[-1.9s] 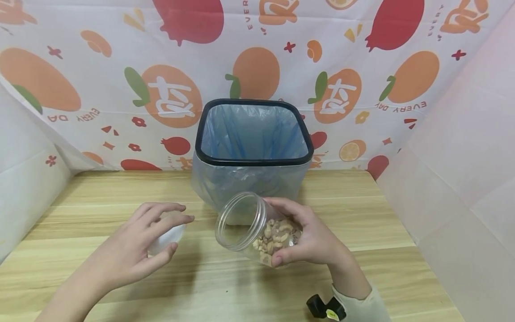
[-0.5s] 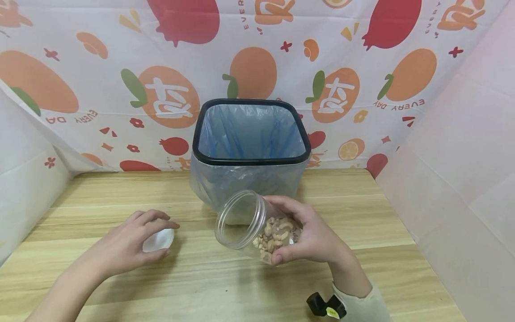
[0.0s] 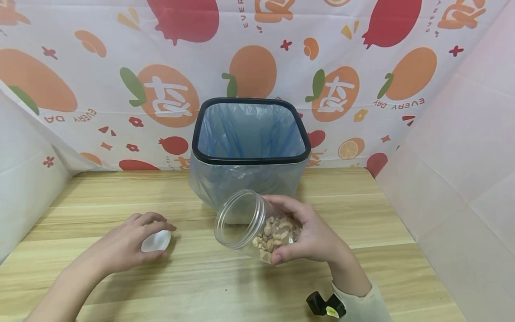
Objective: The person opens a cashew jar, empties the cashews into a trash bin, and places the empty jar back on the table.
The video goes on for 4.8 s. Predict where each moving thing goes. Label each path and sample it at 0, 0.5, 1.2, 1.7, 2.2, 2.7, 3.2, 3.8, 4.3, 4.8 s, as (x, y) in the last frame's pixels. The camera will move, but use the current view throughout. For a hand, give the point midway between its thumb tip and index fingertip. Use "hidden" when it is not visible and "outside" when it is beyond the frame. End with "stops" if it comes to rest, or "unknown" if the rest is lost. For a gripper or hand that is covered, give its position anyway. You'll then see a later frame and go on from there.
clear plastic jar: (261, 228) (260, 229) (260, 230) (261, 229) (261, 229) (261, 228) (262, 228) (276, 219) (319, 174) (322, 148)
white round jar lid: (154, 241) (155, 244) (155, 248) (153, 249) (147, 253) stops
pile of cashews: (274, 236) (275, 237) (274, 238) (275, 237) (276, 237) (276, 237) (276, 236) (292, 230) (329, 194) (332, 168)
left hand: (156, 245) (157, 249) (156, 252) (155, 254) (160, 229) (165, 179) (200, 167) stops

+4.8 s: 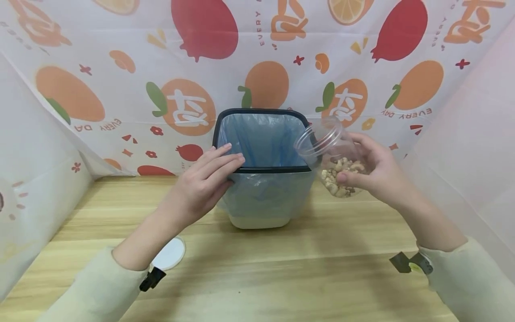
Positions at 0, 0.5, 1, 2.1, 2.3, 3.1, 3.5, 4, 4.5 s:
clear plastic jar: (334, 157) (335, 143) (329, 135) (316, 125) (314, 125) (310, 124) (306, 123) (299, 128) (299, 127)
pile of cashews: (343, 175) (345, 163) (343, 151) (332, 133) (329, 133) (320, 132) (316, 130) (302, 136) (301, 135)
right hand: (324, 157) (325, 143) (316, 135) (301, 125) (299, 125) (294, 123) (289, 122) (284, 126) (284, 126)

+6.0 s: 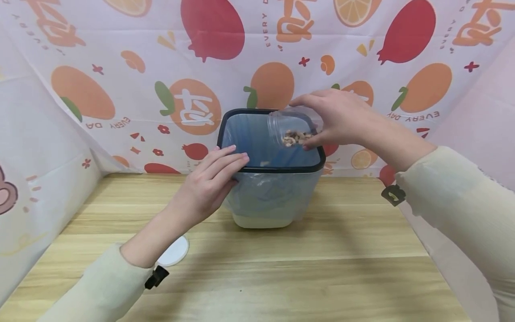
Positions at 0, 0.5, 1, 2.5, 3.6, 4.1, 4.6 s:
clear plastic jar: (296, 128) (293, 128) (293, 127) (288, 127) (312, 119) (324, 117) (333, 123)
right hand: (283, 126) (283, 126) (283, 125) (276, 125) (295, 117) (313, 117) (323, 123)

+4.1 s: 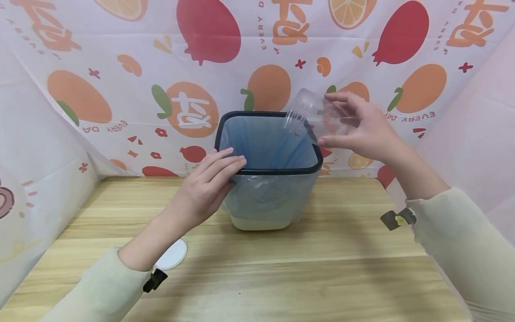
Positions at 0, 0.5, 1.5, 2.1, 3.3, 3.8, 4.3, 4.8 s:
clear plastic jar: (320, 119) (330, 125) (357, 155) (364, 174) (359, 196) (356, 203) (353, 206) (353, 209)
right hand: (310, 119) (319, 125) (347, 152) (352, 169) (349, 193) (345, 199) (345, 203) (343, 205)

